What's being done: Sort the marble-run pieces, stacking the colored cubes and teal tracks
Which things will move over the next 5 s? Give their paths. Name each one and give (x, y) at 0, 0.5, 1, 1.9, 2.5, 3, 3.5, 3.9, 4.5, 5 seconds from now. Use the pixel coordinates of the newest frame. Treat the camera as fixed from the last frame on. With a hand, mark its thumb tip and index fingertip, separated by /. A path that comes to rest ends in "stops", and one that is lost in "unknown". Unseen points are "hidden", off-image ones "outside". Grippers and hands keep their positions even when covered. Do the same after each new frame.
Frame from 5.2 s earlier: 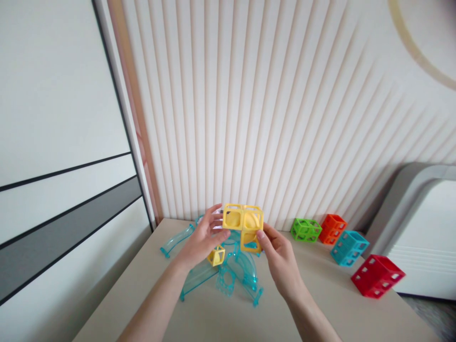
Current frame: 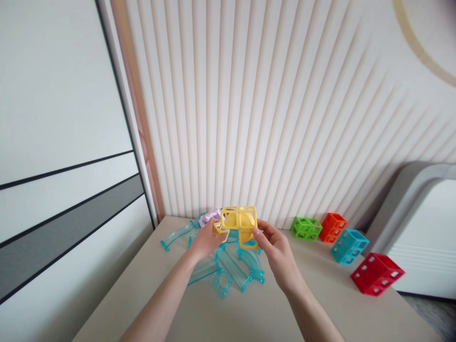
yellow multi-cube block: (242, 224) (248, 217) (247, 218) (234, 257) (234, 278) (234, 285) (234, 288) (234, 290) (235, 291) (241, 303)
single yellow cube: (220, 231) (216, 219) (215, 217) (221, 265) (226, 291) (225, 298) (224, 303) (224, 304) (225, 304) (229, 316)
left hand: (226, 235)/(224, 224) (219, 215)/(220, 214) (215, 211)/(216, 212) (217, 260)/(219, 246) (235, 309)/(221, 253) (232, 308)/(223, 258) (234, 308)/(218, 259) (232, 315)/(222, 263) (234, 319)/(223, 263) (236, 332)/(230, 271)
right hand: (254, 229)/(248, 221) (258, 224)/(254, 219) (256, 225)/(252, 220) (243, 274)/(239, 262) (251, 275)/(242, 267) (238, 293)/(237, 267) (236, 297)/(237, 268) (236, 294)/(235, 273) (251, 280)/(236, 270) (253, 271)/(234, 267)

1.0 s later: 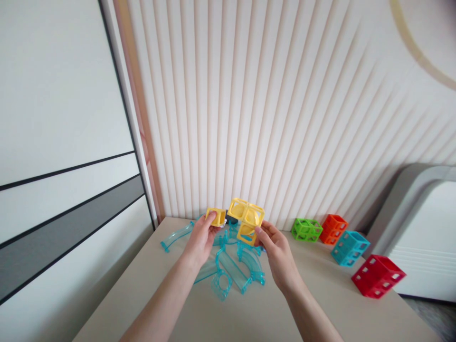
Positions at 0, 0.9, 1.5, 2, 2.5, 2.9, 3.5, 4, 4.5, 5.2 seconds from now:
yellow multi-cube block: (247, 219) (234, 263) (234, 288) (233, 296) (233, 299) (234, 301) (235, 302) (240, 314) (240, 314) (235, 296)
single yellow cube: (216, 218) (221, 266) (226, 292) (226, 299) (225, 304) (224, 305) (226, 305) (229, 317) (230, 317) (227, 302)
left hand: (215, 212)/(217, 212) (217, 260)/(220, 246) (235, 310)/(221, 254) (232, 309)/(223, 258) (234, 310)/(219, 260) (232, 316)/(223, 264) (234, 320)/(223, 263) (237, 333)/(231, 271) (238, 333)/(232, 270) (234, 305)/(223, 261)
right hand: (257, 226)/(253, 221) (243, 275)/(240, 262) (251, 276)/(242, 268) (239, 293)/(237, 268) (236, 297)/(237, 269) (236, 294)/(235, 274) (252, 280)/(237, 270) (254, 272)/(234, 268) (254, 272)/(236, 270) (234, 293)/(236, 272)

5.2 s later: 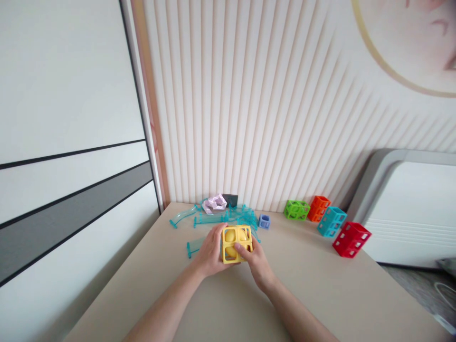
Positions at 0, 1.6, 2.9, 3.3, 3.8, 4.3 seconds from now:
yellow multi-cube block: (237, 243) (278, 212) (305, 220) stops
left hand: (236, 260)/(226, 225) (233, 247)/(237, 229) (241, 273)/(254, 265) (243, 276)/(252, 271) stops
right hand: (236, 243)/(237, 234) (271, 221)/(297, 209) (289, 228)/(294, 212) (259, 241)/(253, 238) (257, 243)/(251, 238) (264, 235)/(257, 229)

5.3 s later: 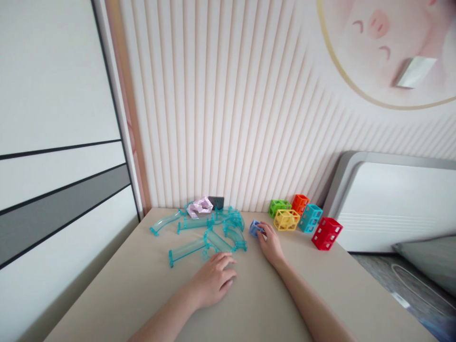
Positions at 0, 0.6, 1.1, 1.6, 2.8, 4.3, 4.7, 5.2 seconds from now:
small blue cube: (256, 228) (296, 238) (338, 255) (341, 263) stops
straight teal track: (219, 243) (219, 243) (219, 243) (219, 243) (219, 243) (212, 254) (212, 254) (207, 250)
left hand: (229, 280)/(235, 280) (229, 279)/(237, 279) (228, 278)/(238, 278) (227, 278)/(238, 278) (195, 237)/(198, 232) (212, 263)/(220, 247) (213, 263)/(220, 247) (206, 255)/(215, 242)
right hand: (258, 230)/(256, 227) (306, 239)/(296, 238) (332, 258)/(340, 246) (335, 261)/(353, 248) (237, 250)/(234, 238) (241, 243)/(239, 240) (245, 243)/(241, 240) (255, 234)/(253, 234)

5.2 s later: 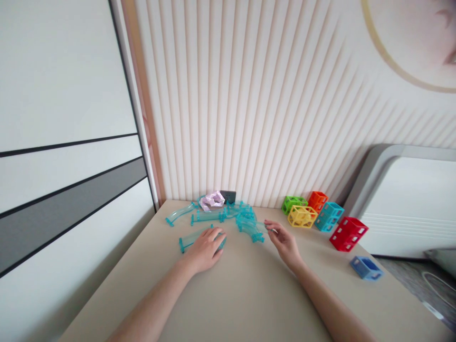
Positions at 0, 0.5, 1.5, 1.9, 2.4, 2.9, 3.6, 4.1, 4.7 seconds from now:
straight teal track: (220, 243) (240, 252) (237, 263) (238, 262) (237, 262) (237, 262) (237, 261) (238, 259) (244, 257)
straight teal track: (207, 217) (207, 217) (207, 217) (209, 217) (211, 216) (214, 214) (214, 215) (210, 209) (234, 225)
left hand: (220, 249)/(228, 236) (235, 261)/(238, 243) (197, 223)/(199, 213) (198, 221)/(198, 211) (198, 221)/(198, 212) (194, 222)/(203, 211) (191, 226)/(206, 213) (188, 222)/(201, 207) (211, 231)/(225, 221)
right hand: (270, 231)/(267, 230) (258, 245)/(255, 248) (254, 256)/(245, 258) (253, 254)/(245, 256) (253, 253)/(245, 255) (253, 253)/(245, 256) (253, 253)/(245, 255) (253, 251)/(246, 251) (258, 241)/(259, 226)

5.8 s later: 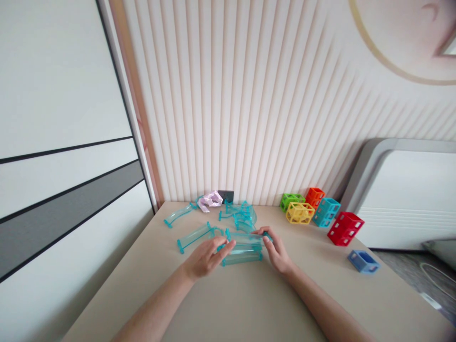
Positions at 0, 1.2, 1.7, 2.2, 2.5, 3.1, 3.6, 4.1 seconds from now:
left hand: (223, 249)/(233, 243) (223, 235)/(222, 220) (224, 237)/(225, 223) (225, 238)/(224, 224) (224, 235)/(223, 225) (229, 244)/(227, 233) (226, 254)/(223, 241) (225, 255)/(223, 242)
right hand: (264, 237)/(259, 236) (257, 244)/(256, 232) (256, 244)/(254, 233) (254, 246)/(251, 232) (256, 245)/(253, 224) (264, 244)/(258, 225) (259, 254)/(256, 233) (257, 255)/(256, 234)

